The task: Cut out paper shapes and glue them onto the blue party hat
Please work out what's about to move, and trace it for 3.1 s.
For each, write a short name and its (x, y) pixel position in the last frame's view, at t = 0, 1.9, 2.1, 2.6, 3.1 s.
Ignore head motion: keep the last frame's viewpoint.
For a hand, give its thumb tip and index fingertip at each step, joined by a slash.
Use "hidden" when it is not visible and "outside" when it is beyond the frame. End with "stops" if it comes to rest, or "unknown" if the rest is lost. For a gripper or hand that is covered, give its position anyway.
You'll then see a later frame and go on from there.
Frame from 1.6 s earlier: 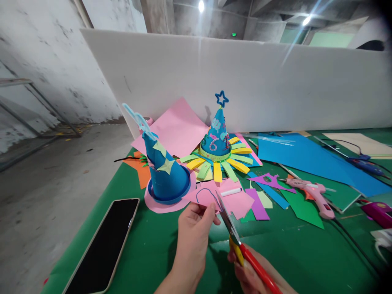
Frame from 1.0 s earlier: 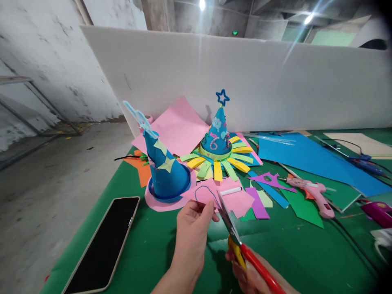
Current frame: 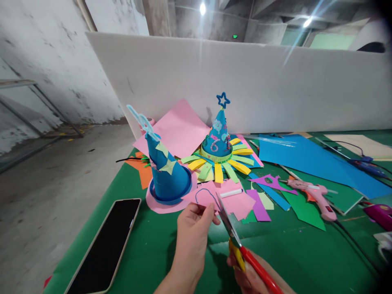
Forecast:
right hand: (237, 264)/(223, 267) (240, 263)/(227, 276) (243, 267)/(228, 278) unknown

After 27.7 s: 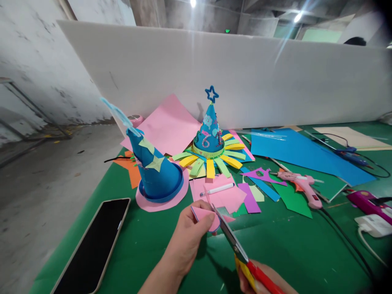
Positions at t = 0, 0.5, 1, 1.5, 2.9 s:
left hand: (217, 214)/(212, 221) (218, 215)/(211, 220) (220, 212)/(216, 218) (216, 209)/(219, 218) (211, 226)/(213, 219)

